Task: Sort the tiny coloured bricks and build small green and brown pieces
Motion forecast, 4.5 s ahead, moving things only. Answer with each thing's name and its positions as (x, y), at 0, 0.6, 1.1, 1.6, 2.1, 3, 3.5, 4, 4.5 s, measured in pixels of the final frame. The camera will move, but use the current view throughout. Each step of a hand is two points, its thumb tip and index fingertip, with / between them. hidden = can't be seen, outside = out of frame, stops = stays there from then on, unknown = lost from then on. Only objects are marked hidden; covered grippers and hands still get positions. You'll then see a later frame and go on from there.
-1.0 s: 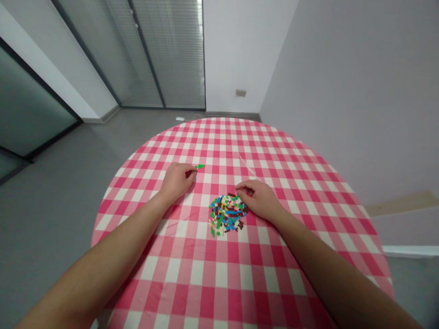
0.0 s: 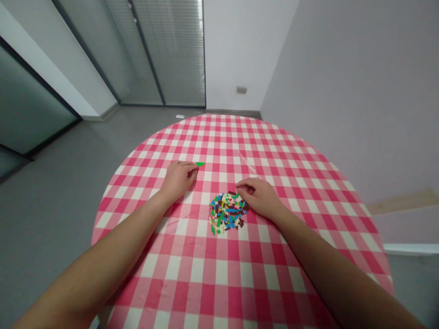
left hand: (196, 171)/(200, 170) (196, 171)/(201, 169) (198, 170)/(204, 168) (221, 196)/(226, 198) (221, 198)/(225, 198) (221, 194)/(226, 196) (222, 195)/(226, 192) (222, 195)/(227, 188) (212, 184)/(210, 178)
right hand: (239, 189)/(236, 188) (240, 189)/(236, 187) (239, 188)/(236, 189) (241, 194)/(234, 194) (240, 193)/(237, 194) (245, 190)/(236, 189) (237, 191)/(226, 183) (240, 189)/(231, 177) (238, 191)/(230, 178)

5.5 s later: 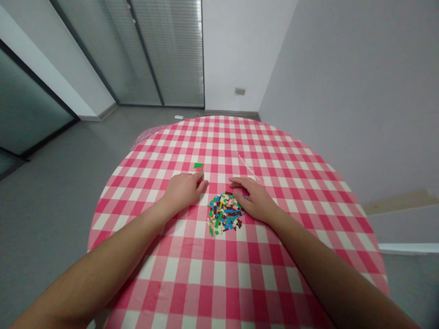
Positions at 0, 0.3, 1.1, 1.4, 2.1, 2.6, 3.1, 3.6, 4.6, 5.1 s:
long dark brown brick: (229, 193) (229, 193) (229, 193) (229, 193) (229, 193) (229, 193) (229, 193) (229, 193) (235, 183) (237, 181)
left hand: (208, 181)/(201, 184) (206, 180)/(199, 180) (206, 178)/(201, 178) (207, 178)/(202, 178) (205, 178)/(200, 176) (205, 177)/(200, 175) (205, 177)/(202, 174) (211, 196)/(215, 198) (216, 197)/(217, 200) (216, 196)/(216, 201)
right hand: (236, 192)/(229, 180) (236, 193)/(229, 180) (236, 192)/(229, 180) (236, 192)/(229, 180) (236, 192)/(228, 180) (236, 192)/(228, 180) (235, 192)/(229, 181) (235, 191)/(231, 192) (238, 186)/(234, 184) (245, 181)/(242, 176)

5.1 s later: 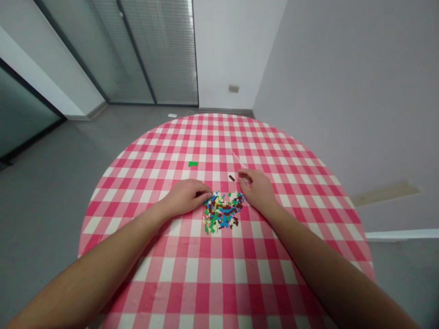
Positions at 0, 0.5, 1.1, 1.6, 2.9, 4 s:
long dark brown brick: (232, 178) (233, 177) (235, 175) (234, 173) (240, 165) (240, 166)
right hand: (240, 178)/(237, 173) (236, 179)/(234, 180) (238, 178)/(234, 180) (238, 177)/(231, 176) (238, 176)/(238, 167) (248, 205)/(240, 207)

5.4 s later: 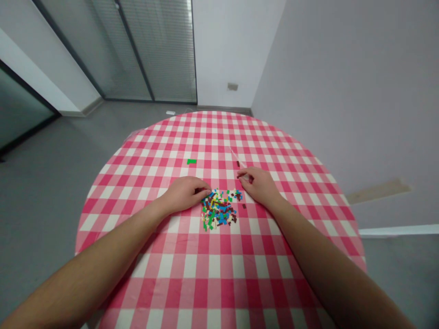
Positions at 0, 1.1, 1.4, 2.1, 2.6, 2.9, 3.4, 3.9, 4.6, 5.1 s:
short dark brown brick: (239, 176) (236, 168) (236, 168) (235, 164) stops
right hand: (242, 178)/(237, 175) (240, 175)/(235, 172) (241, 174)/(236, 171) (239, 175)/(235, 166) (238, 175)/(235, 163) (238, 174)/(234, 165) (237, 174)/(232, 165) stops

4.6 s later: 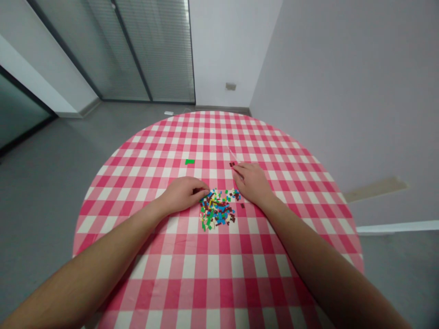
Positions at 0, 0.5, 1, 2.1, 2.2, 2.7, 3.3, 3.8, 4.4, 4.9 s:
tiny dark brown brick: hidden hidden hidden hidden hidden hidden hidden (237, 195) (236, 188) (234, 177)
right hand: (235, 172)/(232, 169) (233, 174)/(230, 168) (230, 176)/(227, 168) (236, 174)/(233, 173) (237, 182)/(235, 184) (241, 196)/(234, 195) (238, 198)/(232, 198) (242, 198)/(237, 200) (239, 189)/(237, 188) (241, 176)/(236, 176)

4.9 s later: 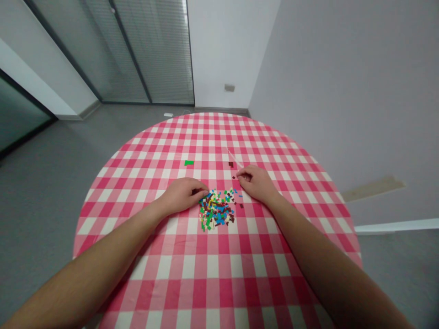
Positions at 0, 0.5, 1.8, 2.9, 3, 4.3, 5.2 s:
tiny dark brown brick: (233, 177) (230, 172) (230, 167) stops
small square brown brick: (241, 206) (241, 206) (241, 206) (241, 206) (241, 206) (241, 204) (234, 174)
right hand: (240, 177)/(235, 177) (236, 176)/(230, 174) (235, 175)/(230, 169) (234, 172)/(233, 165) (234, 172)/(233, 165) (244, 206)/(240, 204) (237, 175)/(234, 174)

